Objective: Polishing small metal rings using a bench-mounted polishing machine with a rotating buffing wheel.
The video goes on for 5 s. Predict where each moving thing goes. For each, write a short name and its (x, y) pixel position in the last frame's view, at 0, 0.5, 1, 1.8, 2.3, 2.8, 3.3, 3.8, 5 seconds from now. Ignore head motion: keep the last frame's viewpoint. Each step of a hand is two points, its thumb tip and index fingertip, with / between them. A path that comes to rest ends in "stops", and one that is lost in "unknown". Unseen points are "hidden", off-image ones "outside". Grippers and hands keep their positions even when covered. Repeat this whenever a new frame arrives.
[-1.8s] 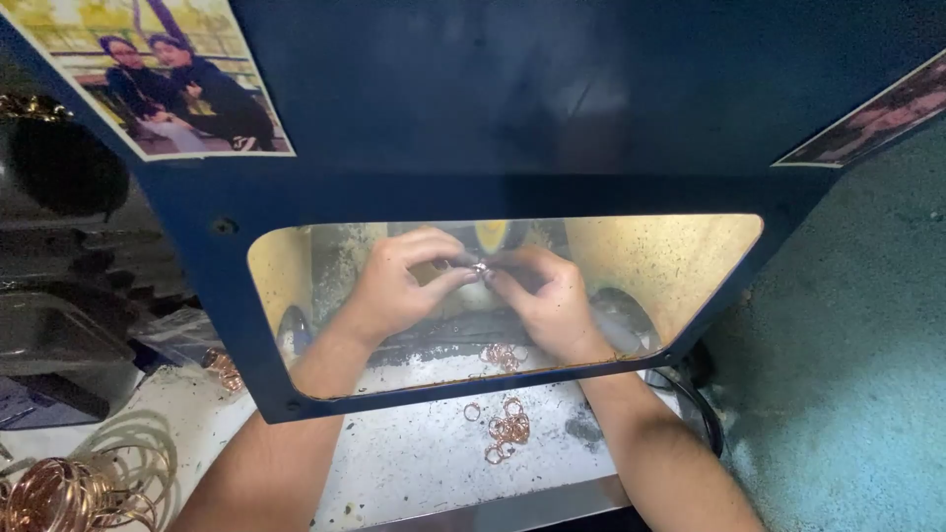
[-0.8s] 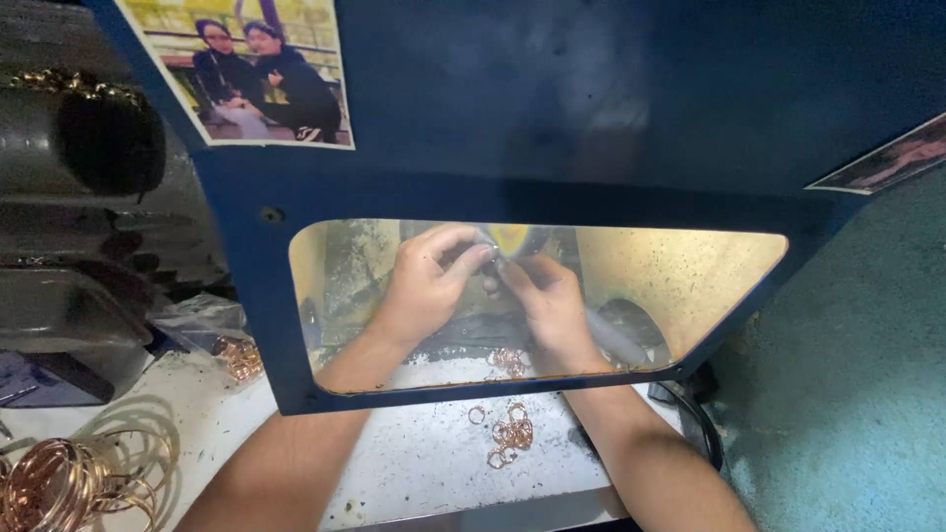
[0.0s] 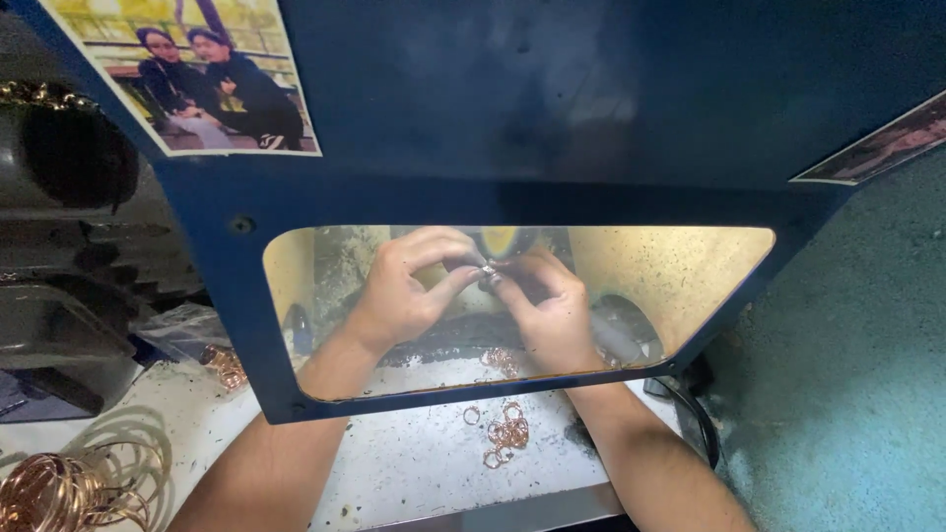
left hand: (482, 267)/(487, 262) (480, 277)/(483, 274) (431, 234)/(445, 246) (488, 254)/(489, 243) (476, 260)/(480, 249) (487, 253)/(492, 248) (486, 257)/(492, 248) (483, 263)/(483, 249) (475, 262)/(483, 255)
right hand: (491, 273)/(491, 267) (487, 276)/(487, 273) (485, 274)/(490, 269) (482, 255)/(478, 265) (478, 275)/(475, 276) (482, 264)/(480, 268) (477, 267)/(480, 272) (486, 276)/(486, 271) (484, 275)/(489, 270)

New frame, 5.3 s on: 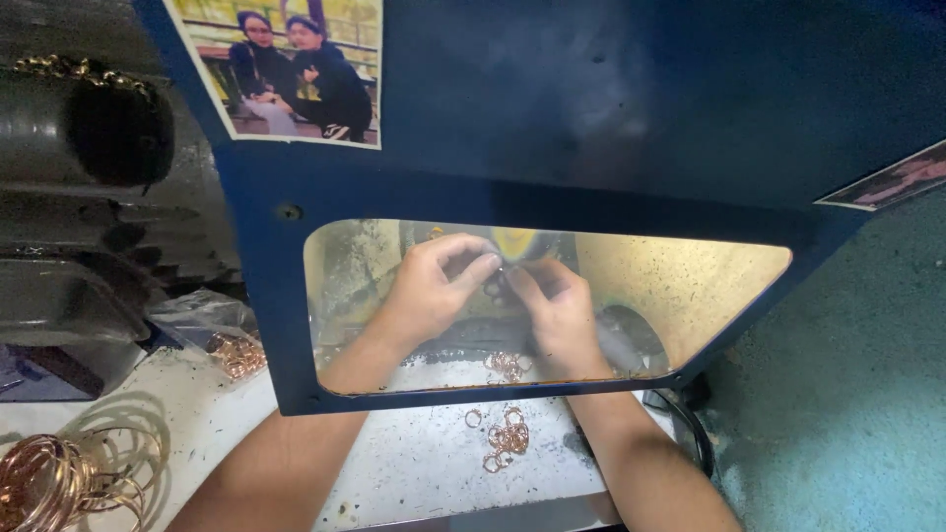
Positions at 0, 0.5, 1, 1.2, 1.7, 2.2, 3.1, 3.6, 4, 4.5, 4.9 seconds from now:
small rose-gold ring: (501, 263) (501, 269) (494, 279) (493, 280) (493, 275) (499, 291) (508, 276) (508, 271) (510, 269) (511, 269) (514, 278)
left hand: (496, 256)/(502, 251) (491, 264)/(501, 256) (492, 274)/(497, 259) (488, 276)/(495, 265) (464, 241)/(478, 231) (453, 263)/(474, 233) (501, 280)/(507, 269) (507, 272)/(511, 266) (504, 267)/(509, 268) (504, 277)/(510, 271) (511, 292)/(512, 275)
right hand: (493, 270)/(495, 272) (494, 278)/(498, 278) (498, 281)/(501, 282) (498, 281)/(502, 283) (500, 280)/(505, 275) (500, 295)/(503, 294) (501, 280)/(507, 270) (501, 271)/(506, 268) (503, 270)/(508, 272) (501, 274)/(510, 269) (511, 282)/(512, 289)

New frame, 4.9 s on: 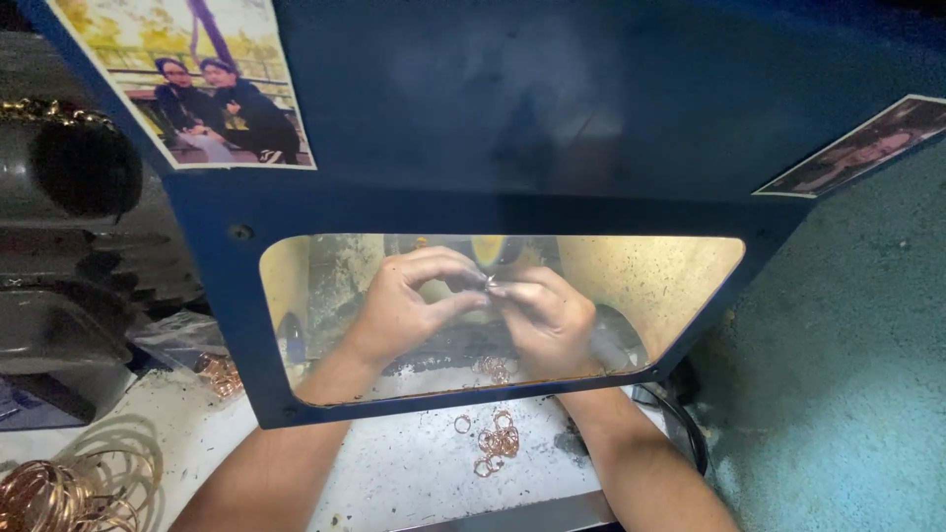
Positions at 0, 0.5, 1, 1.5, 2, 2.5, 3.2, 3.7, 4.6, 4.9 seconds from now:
left hand: (487, 297)/(487, 280) (484, 294)/(491, 291) (484, 283)/(483, 277) (489, 284)/(486, 284) (480, 291)/(476, 277) (484, 280)/(486, 278) (485, 275)/(483, 272) stops
right hand: (488, 288)/(488, 294) (483, 299)/(487, 302) (489, 277)/(487, 278) (488, 280)/(492, 275) (490, 289)/(493, 284) (483, 294)/(487, 287) (486, 274)/(483, 275) stops

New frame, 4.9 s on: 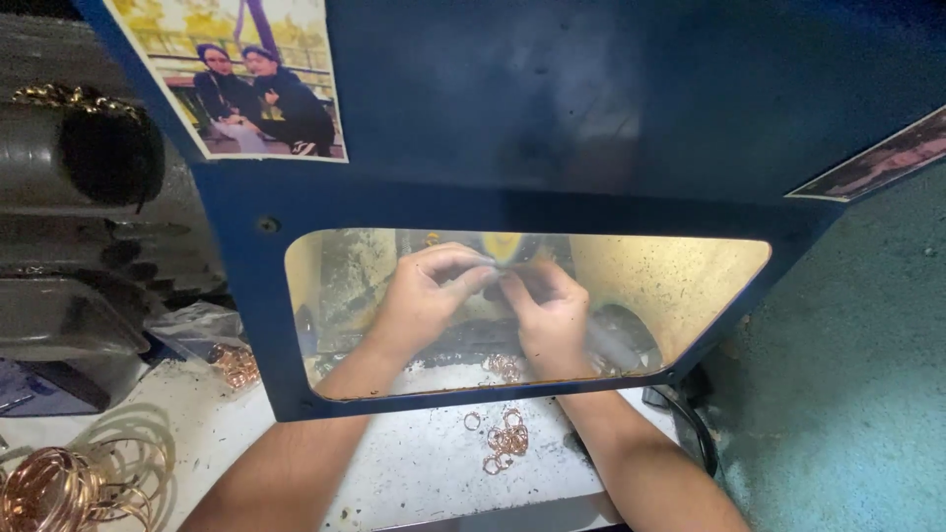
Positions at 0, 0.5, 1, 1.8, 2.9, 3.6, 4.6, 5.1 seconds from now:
small rose-gold ring: (500, 269) (495, 290) (495, 277) (494, 288) hidden hidden hidden hidden
small rose-gold ring: (473, 421) (473, 421) (473, 421) (473, 421) (473, 421) (473, 421) (486, 332) (493, 290)
left hand: (493, 270)/(498, 265) (476, 278)/(473, 260) (488, 276)/(490, 264) (488, 284)/(493, 272) (480, 277)/(480, 274) (482, 280)/(482, 275) (486, 278)/(487, 273) (499, 298)/(496, 276)
right hand: (492, 272)/(495, 272) (498, 291)/(501, 286) (491, 286)/(490, 273) (495, 293)/(496, 290) (517, 347)/(499, 348) (471, 421)/(474, 407) (464, 411)/(475, 400) (495, 296)/(516, 285)

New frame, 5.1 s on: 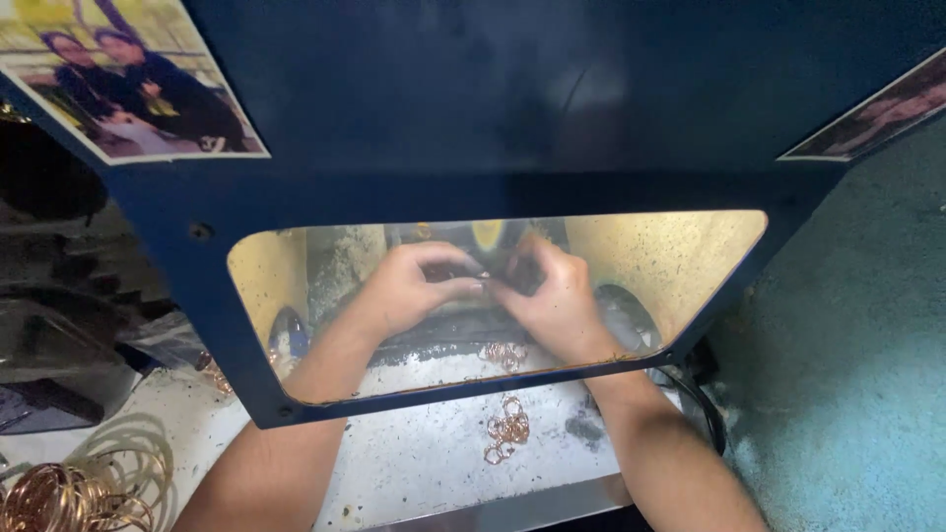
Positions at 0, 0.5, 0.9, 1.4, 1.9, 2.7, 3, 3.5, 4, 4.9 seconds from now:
small rose-gold ring: (485, 278) (461, 246) (437, 223) (440, 222) (441, 223) (482, 264) (484, 251) (482, 250) (485, 254) (477, 261)
green polishing compound bar: (498, 270) (497, 267) (480, 287) (486, 277) (513, 266) hidden hidden hidden hidden hidden
left hand: (490, 286)/(486, 264) (461, 250)/(461, 231) (452, 213)/(399, 206) (451, 213)/(415, 210) (450, 222)/(421, 211) (479, 266)/(480, 254) (475, 245)/(480, 239) (474, 242)/(479, 237) (477, 247)/(483, 240) (470, 263)/(470, 255)
right hand: (487, 284)/(508, 271) (494, 283)/(498, 253) (465, 308)/(464, 267) (478, 266)/(473, 266) (501, 255)/(505, 250) (486, 266)/(484, 254) (476, 259)/(475, 260) (474, 255)/(474, 263) (478, 262)/(479, 265) (475, 269)/(478, 263)

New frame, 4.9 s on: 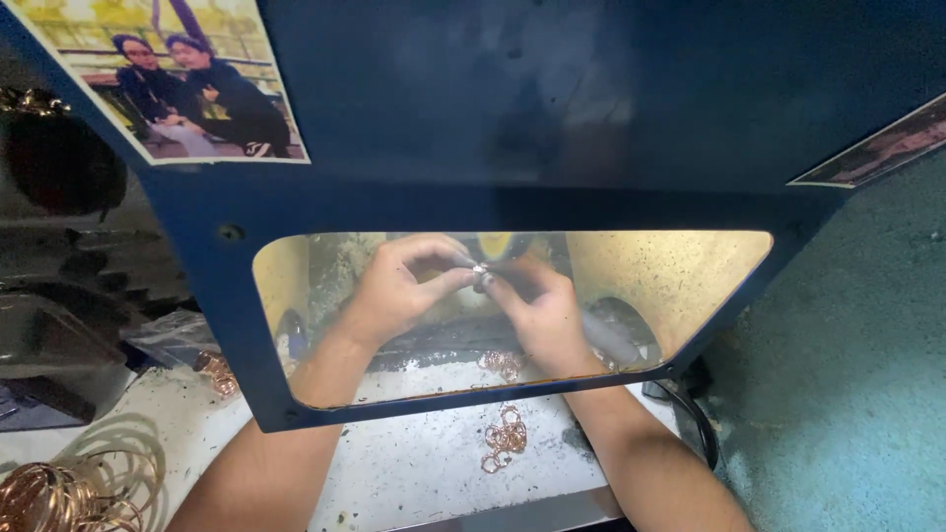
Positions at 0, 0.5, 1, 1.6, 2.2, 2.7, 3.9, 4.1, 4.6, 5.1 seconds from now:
left hand: (475, 273)/(475, 264) (491, 261)/(485, 254) (485, 266)/(485, 258) (481, 271)/(483, 259) (480, 261)/(485, 253) (484, 259)/(485, 252) (483, 269)/(492, 265) stops
right hand: (479, 278)/(480, 272) (483, 263)/(478, 274) (481, 269)/(480, 279) (484, 279)/(483, 271) (474, 267)/(471, 269) (483, 259)/(476, 273) (486, 283)/(490, 272) (490, 279)/(496, 271) (494, 269)/(497, 269) (492, 271)/(497, 266)

